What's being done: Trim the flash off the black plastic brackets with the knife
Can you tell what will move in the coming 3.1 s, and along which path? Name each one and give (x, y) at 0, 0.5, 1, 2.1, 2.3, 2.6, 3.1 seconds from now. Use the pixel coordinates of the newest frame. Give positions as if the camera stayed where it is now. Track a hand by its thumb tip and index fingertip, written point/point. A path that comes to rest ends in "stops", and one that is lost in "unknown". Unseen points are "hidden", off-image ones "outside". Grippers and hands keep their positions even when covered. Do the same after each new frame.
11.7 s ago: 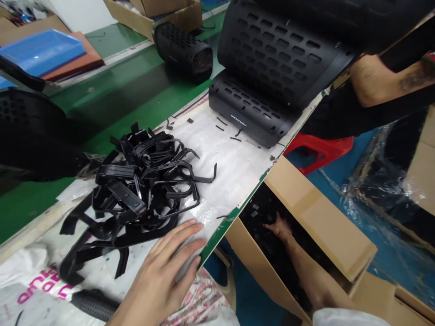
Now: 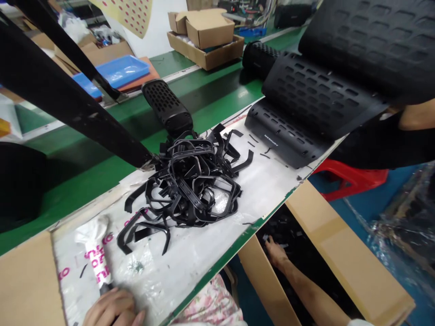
bunch of black plastic brackets: hidden hidden (298, 255) (328, 265) (333, 272) (352, 289) hidden
right hand: (268, 258)/(263, 239) (273, 259)/(267, 238) (288, 258)/(287, 241) (319, 277)/(320, 251) (324, 287)/(326, 258) (359, 323)/(338, 246) unknown

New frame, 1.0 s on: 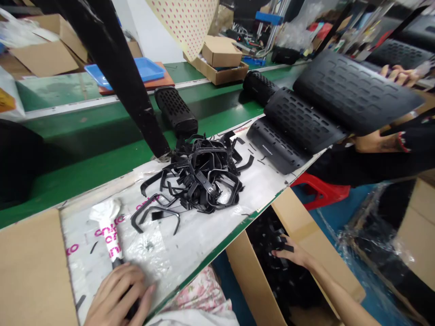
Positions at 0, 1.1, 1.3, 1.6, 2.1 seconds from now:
bunch of black plastic brackets: (281, 250) (305, 251) (309, 255) (321, 259) (235, 305)
left hand: (148, 289)/(150, 291) outside (253, 288)/(250, 294) (254, 232)/(271, 235) (171, 212)/(204, 195)
right hand: (274, 251)/(273, 239) (298, 258)/(299, 242) (302, 264)/(304, 247) (324, 275)/(313, 232) outside/(211, 218)

